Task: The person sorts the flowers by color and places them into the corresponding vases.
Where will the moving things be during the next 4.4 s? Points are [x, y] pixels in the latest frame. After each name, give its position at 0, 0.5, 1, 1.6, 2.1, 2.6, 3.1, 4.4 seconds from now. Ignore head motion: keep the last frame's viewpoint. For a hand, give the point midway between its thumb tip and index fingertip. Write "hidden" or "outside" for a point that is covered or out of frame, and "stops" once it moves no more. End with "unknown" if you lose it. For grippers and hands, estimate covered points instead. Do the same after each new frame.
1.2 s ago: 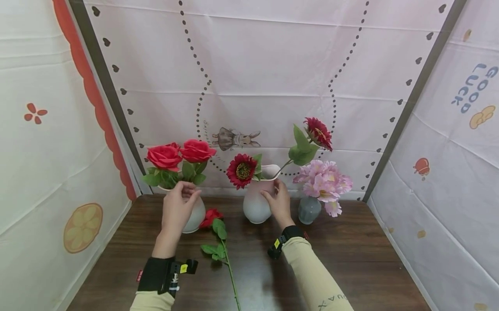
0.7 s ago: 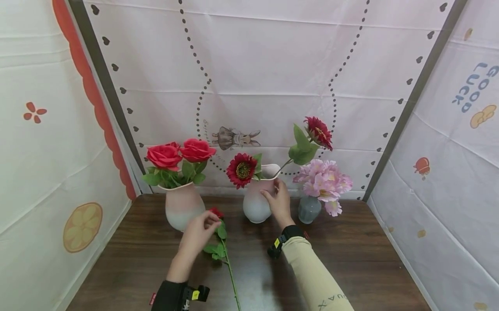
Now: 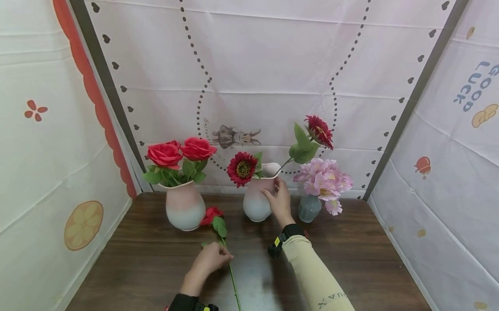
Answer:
red rose with long leafy stem: [223, 239] [224, 240] [223, 238] [223, 224] [216, 196] [205, 179] [187, 162] [155, 135]
left hand: [221, 257] [221, 267] [214, 265] [209, 251] [203, 229] [191, 218] [178, 198] [158, 158]

